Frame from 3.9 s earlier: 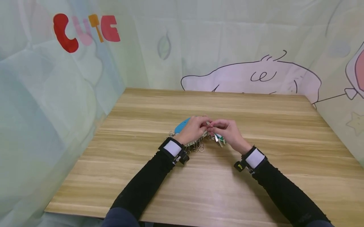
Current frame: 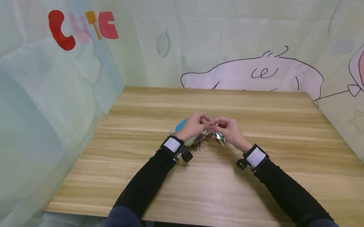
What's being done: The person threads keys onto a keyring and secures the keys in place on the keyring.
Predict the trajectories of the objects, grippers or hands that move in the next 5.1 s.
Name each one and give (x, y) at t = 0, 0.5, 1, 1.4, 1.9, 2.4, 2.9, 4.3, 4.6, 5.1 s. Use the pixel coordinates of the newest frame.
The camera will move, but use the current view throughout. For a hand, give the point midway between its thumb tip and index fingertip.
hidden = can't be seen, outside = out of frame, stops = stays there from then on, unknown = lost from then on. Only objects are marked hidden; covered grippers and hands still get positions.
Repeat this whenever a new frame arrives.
key with green tag: (221, 137) (219, 129) (223, 121) (225, 127) (224, 143) stops
key with yellow tag: hidden hidden hidden (228, 124) (228, 124) (228, 124) (231, 124) (230, 133) (225, 135) (221, 137)
left hand: (202, 123) (201, 124) (204, 125) (199, 138) (200, 136) (201, 137) (200, 140) (203, 131) (204, 128) (204, 127)
right hand: (203, 126) (208, 126) (215, 121) (217, 125) (228, 122) (229, 129) (225, 130) (214, 125) (207, 129) (204, 131)

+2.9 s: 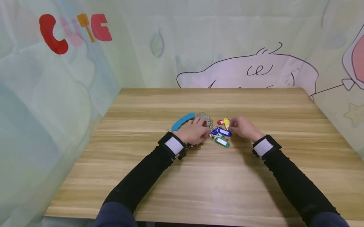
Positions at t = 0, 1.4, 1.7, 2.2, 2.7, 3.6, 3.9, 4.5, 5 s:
key with yellow tag: (227, 123) (225, 131) (220, 134) (217, 135) (212, 127) (213, 133) (213, 137) stops
left hand: (197, 139) (199, 130) (201, 128) (201, 126) (200, 124) stops
right hand: (222, 128) (210, 124) (204, 128) (201, 130) (200, 128) (200, 130) stops

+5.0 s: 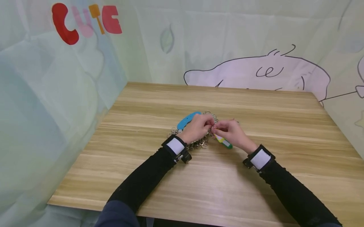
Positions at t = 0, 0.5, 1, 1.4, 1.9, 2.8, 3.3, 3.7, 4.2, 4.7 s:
key with yellow tag: (220, 138) (216, 138) (218, 137) (220, 136) (221, 137) (222, 138) (219, 127) stops

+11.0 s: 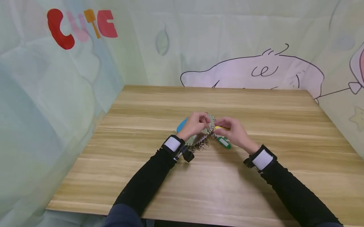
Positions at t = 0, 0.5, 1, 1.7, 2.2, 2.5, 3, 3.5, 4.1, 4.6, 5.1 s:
key with yellow tag: (218, 128) (225, 121) (229, 128) (228, 144) stops
key with red tag: hidden hidden (225, 122) (226, 122) (230, 120) (227, 126) (220, 141) (219, 142) (218, 140) stops
left hand: (202, 124) (204, 124) (202, 138) (201, 135) (205, 136) (206, 133) (204, 132) (202, 134) (205, 129) stops
right hand: (207, 127) (215, 120) (219, 125) (225, 120) (224, 118) (218, 118) (206, 133) (207, 134) (204, 131) stops

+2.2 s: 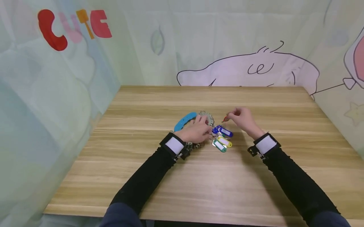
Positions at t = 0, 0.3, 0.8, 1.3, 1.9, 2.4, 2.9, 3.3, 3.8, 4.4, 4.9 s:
key with red tag: (226, 119) (223, 125) (217, 140) (217, 141) (215, 139) (215, 139) (212, 139) stops
left hand: (202, 136) (203, 133) (201, 131) (199, 133) (202, 128) (201, 127) stops
right hand: (221, 116) (214, 117) (203, 132) (204, 133) (201, 130) stops

